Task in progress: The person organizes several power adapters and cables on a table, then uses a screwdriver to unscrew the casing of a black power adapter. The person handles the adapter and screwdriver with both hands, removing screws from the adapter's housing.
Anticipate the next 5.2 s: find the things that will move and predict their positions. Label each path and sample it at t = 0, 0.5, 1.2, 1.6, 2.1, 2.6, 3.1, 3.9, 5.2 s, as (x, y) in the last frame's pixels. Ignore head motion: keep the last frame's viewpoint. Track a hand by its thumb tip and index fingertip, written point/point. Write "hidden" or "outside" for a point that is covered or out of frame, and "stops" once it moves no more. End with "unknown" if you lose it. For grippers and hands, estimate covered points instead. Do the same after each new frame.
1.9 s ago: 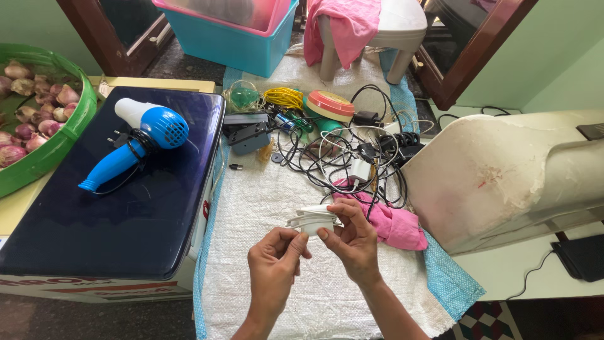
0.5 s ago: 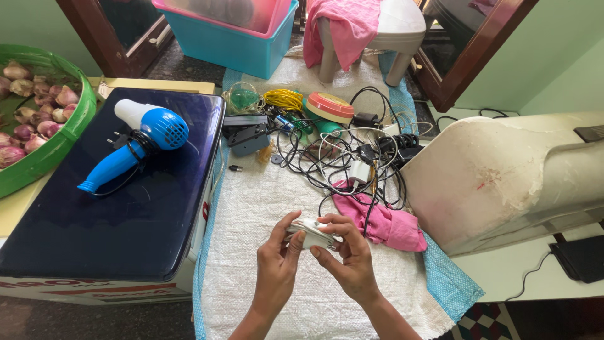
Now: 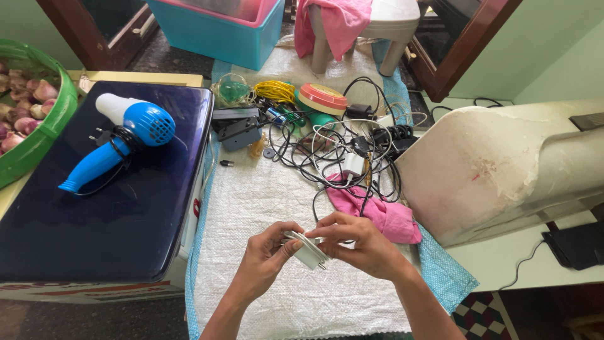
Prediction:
white charger with coiled cable: (308, 250) (298, 245) (285, 251) (266, 233) (149, 181) (120, 172) (125, 184) stops
white USB power adapter: (354, 164) (354, 164) (354, 164) (354, 164) (354, 164) (343, 156) (361, 185) (301, 281) (301, 260)
white USB cable: (332, 149) (332, 149) (332, 149) (332, 149) (332, 149) (329, 131) (349, 137) (373, 186) (350, 202)
left hand: (300, 244)/(302, 236) (317, 259)/(303, 225) (292, 246)/(288, 215) (268, 213)/(270, 202) (166, 173)/(151, 155) (146, 159)/(104, 150) (318, 221)/(303, 187) (308, 285)/(307, 264) (309, 275)/(306, 252)
right hand: (324, 251)/(310, 235) (314, 239)/(310, 224) (325, 239)/(323, 230) (296, 230)/(292, 208) (353, 173)/(365, 163) (339, 167)/(352, 158) (348, 205)/(369, 177) (394, 218)/(368, 217) (325, 277)/(331, 274)

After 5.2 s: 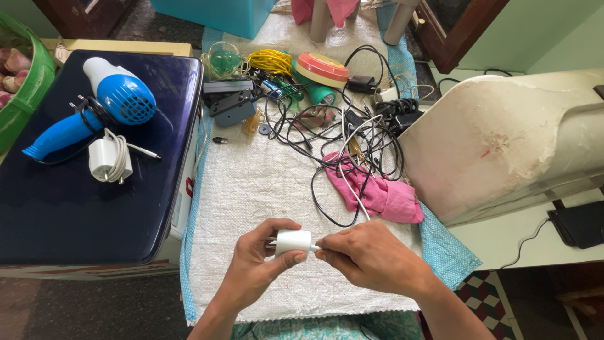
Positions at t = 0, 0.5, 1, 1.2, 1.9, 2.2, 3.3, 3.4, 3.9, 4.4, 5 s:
white USB power adapter: (293, 243) (297, 243) (276, 234) (278, 236) (275, 234) (282, 236) (284, 233) (281, 234) (267, 233) (267, 231) (273, 224)
white USB cable: (347, 181) (346, 182) (342, 182) (341, 181) (334, 181) (334, 179) (322, 155) (317, 155) (308, 152) (305, 155) (306, 150)
left hand: (304, 257)/(301, 232) (309, 258)/(305, 233) (279, 236)/(280, 220) (280, 239)/(283, 222) (278, 245)/(274, 219) (292, 252)/(286, 223) (302, 236)/(290, 218) (301, 236)/(290, 218) (288, 235)/(279, 217) (278, 234)/(276, 218) (286, 233)/(281, 217)
right hand: (320, 258)/(326, 255) (321, 258)/(328, 254) (309, 245)/(304, 235) (321, 245)/(313, 236) (310, 245)/(304, 230) (315, 242)/(308, 231) (312, 231)/(309, 227) (311, 230)/(306, 226) (303, 228)/(298, 223) (304, 226)/(297, 220) (311, 221)/(304, 218)

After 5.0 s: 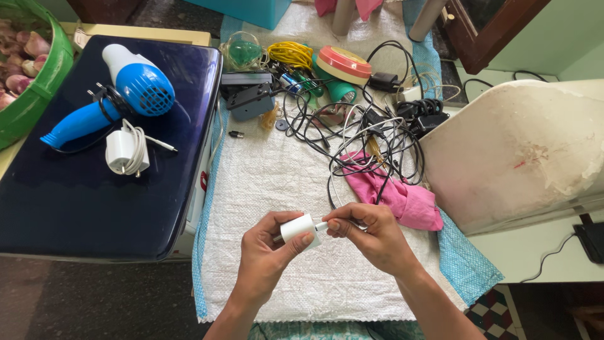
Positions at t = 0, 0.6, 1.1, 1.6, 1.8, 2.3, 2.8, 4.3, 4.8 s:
white USB power adapter: (299, 231) (295, 231) (302, 223) (304, 213) (304, 214) (306, 212) (307, 211) (188, 236) (149, 238)
white USB cable: (338, 155) (340, 158) (336, 159) (333, 152) (332, 148) (332, 151) (329, 151) (376, 146) (330, 159)
left hand: (308, 237)/(303, 219) (289, 230)/(295, 217) (295, 218)/(304, 211) (294, 216)/(304, 203) (295, 218)/(304, 205) (306, 222)/(310, 209) (314, 221)/(313, 205) (149, 229)/(154, 219) (125, 238)/(121, 208)
right hand: (333, 226)/(326, 221) (365, 206)/(354, 205) (353, 204)/(343, 206) (342, 218)/(337, 214) (336, 223)/(333, 217) (334, 228)/(332, 215) (335, 221)/(332, 210) (534, 81)/(522, 78) (445, 102)/(451, 82)

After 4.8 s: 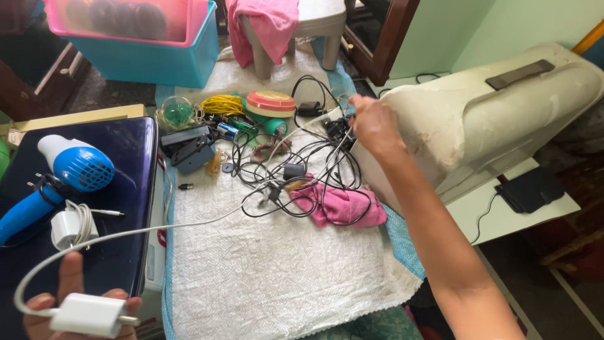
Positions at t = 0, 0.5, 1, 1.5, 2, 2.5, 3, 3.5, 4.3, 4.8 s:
white USB power adapter: (90, 315) (159, 327) outside (171, 327) (172, 317) (195, 321) (218, 297) (230, 280) (167, 302) (173, 320)
white USB cable: (260, 191) (251, 209) (254, 235) (262, 194) (255, 201) (248, 175) (279, 156) (304, 194) (297, 177) (266, 210)
left hand: (61, 323)/(52, 293) (119, 314)/(148, 274) (182, 324)/(212, 293) (160, 329)/(151, 303) (161, 316)/(152, 291) (189, 321)/(180, 293) (218, 296)/(211, 271) (229, 281)/(225, 250) (154, 301)/(148, 274) (161, 320)/(154, 289)
right hand: (351, 117)/(351, 101) (316, 217)/(316, 165) (258, 238)/(268, 230) (358, 231)/(359, 232) (301, 185)/(300, 183) (279, 132)/(279, 129) unknown

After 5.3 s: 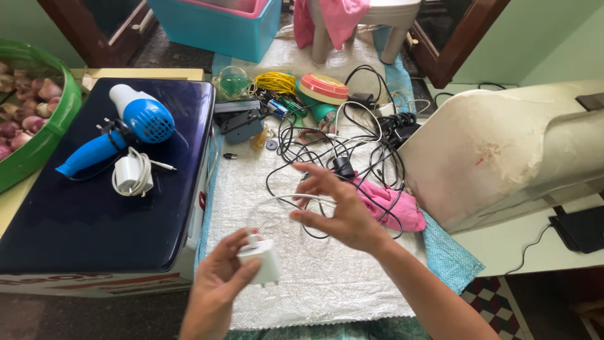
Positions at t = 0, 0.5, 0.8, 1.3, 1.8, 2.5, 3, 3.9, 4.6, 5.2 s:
white USB power adapter: (259, 263) (257, 231) (271, 241) (290, 250) (269, 219) (287, 238) (278, 234) (281, 243) (268, 212) (255, 212)
white USB cable: (316, 197) (329, 210) (317, 210) (317, 206) (285, 248) (313, 205) (313, 223) (300, 211) (281, 240) (307, 251)
left hand: (253, 267)/(252, 237) (253, 232)/(240, 206) (260, 236)/(263, 209) (302, 253)/(288, 230) (265, 218)/(259, 200) (291, 240)/(285, 217) (260, 228)/(269, 215) (274, 239)/(275, 221) (249, 215)/(253, 205) (237, 213)/(239, 199)
right hand: (295, 220)/(294, 175) (311, 266)/(299, 250) (304, 265)/(296, 258) (307, 220)/(315, 210) (289, 266)/(281, 256) (319, 225)/(319, 216) (291, 260)/(281, 258) (309, 207)/(308, 207) (287, 261)/(279, 239) (313, 255)/(313, 254)

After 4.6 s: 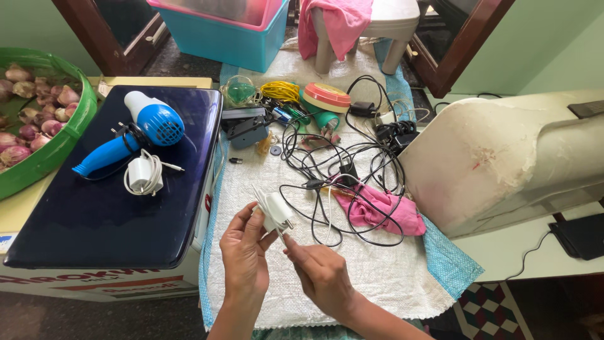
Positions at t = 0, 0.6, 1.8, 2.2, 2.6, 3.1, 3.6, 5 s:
white USB power adapter: (275, 211) (262, 210) (263, 211) (298, 242) (286, 211) (291, 223) (305, 240) (212, 193)
white USB cable: (287, 238) (312, 249) (285, 249) (315, 215) (303, 224) (297, 248) (313, 230) (300, 213)
left hand: (256, 212)/(260, 204) (245, 210)/(248, 197) (251, 211)/(248, 192) (288, 235)/(291, 220) (284, 217)/(276, 210) (271, 218)/(276, 211) (306, 238)/(302, 226) (194, 199)/(185, 175)
right hand: (292, 258)/(285, 236) (318, 254)/(317, 252) (296, 264)/(287, 250) (323, 213)/(323, 221) (310, 241)/(300, 219) (304, 257)/(304, 247) (320, 209)/(332, 203) (347, 308)/(339, 307)

